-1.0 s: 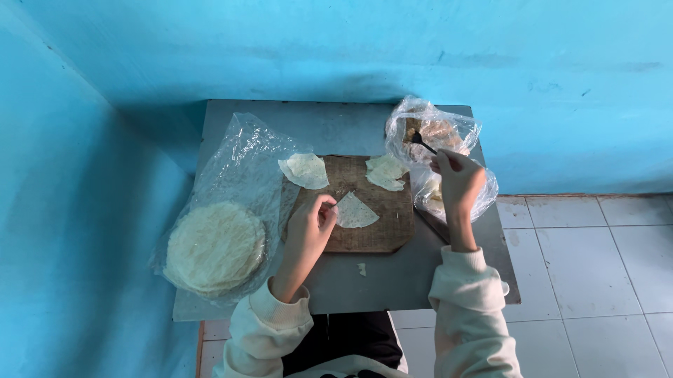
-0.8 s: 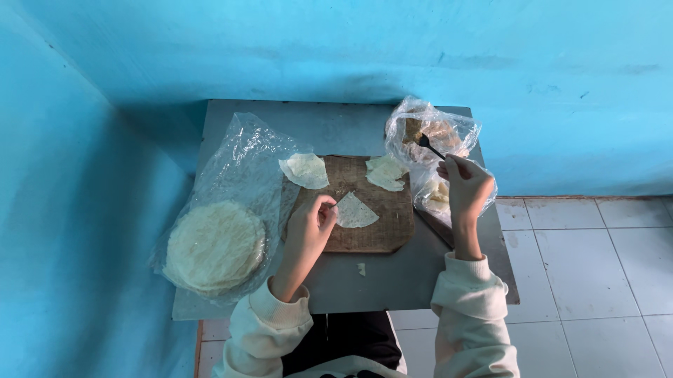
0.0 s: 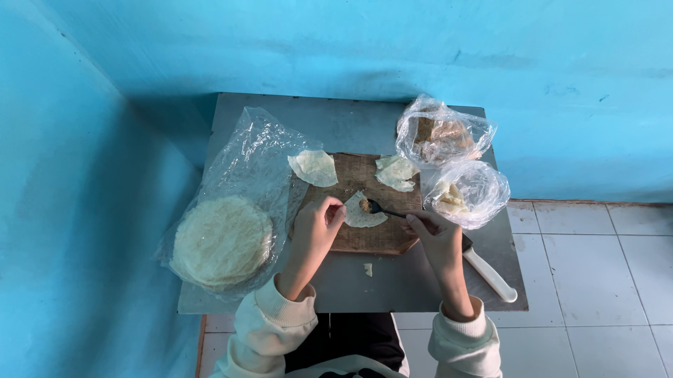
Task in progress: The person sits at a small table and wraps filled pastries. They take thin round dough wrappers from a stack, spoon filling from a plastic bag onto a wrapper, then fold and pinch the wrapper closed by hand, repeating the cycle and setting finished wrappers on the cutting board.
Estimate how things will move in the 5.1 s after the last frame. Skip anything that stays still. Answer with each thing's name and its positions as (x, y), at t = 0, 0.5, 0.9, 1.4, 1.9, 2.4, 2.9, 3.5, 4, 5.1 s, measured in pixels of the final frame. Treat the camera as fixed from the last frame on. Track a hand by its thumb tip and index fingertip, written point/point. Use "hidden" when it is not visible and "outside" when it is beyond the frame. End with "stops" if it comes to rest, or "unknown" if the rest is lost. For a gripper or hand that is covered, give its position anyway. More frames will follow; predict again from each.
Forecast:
small black spoon: (388, 212) (388, 209) (383, 216) (366, 222) (364, 218) (367, 216) (365, 221) (428, 159) (411, 157) (411, 157)
dollop of brown filling: (365, 205) (364, 206) (361, 211) (352, 217) stops
left hand: (346, 208)/(339, 206) (347, 210)/(342, 207) (345, 216)/(343, 212) (339, 216)/(336, 209) (336, 214)/(333, 210) (336, 213)/(333, 209) (334, 211)/(331, 208) (337, 215)/(334, 212) (336, 219)/(331, 216) (342, 226)/(336, 222)
right hand: (412, 219)/(410, 212) (408, 216)/(407, 206) (407, 230)/(403, 218) (394, 247)/(384, 230) (393, 242)/(386, 228) (396, 239)/(389, 226) (395, 239)/(389, 229) (443, 176)/(443, 170) (397, 167)/(399, 166) (374, 228)/(382, 220)

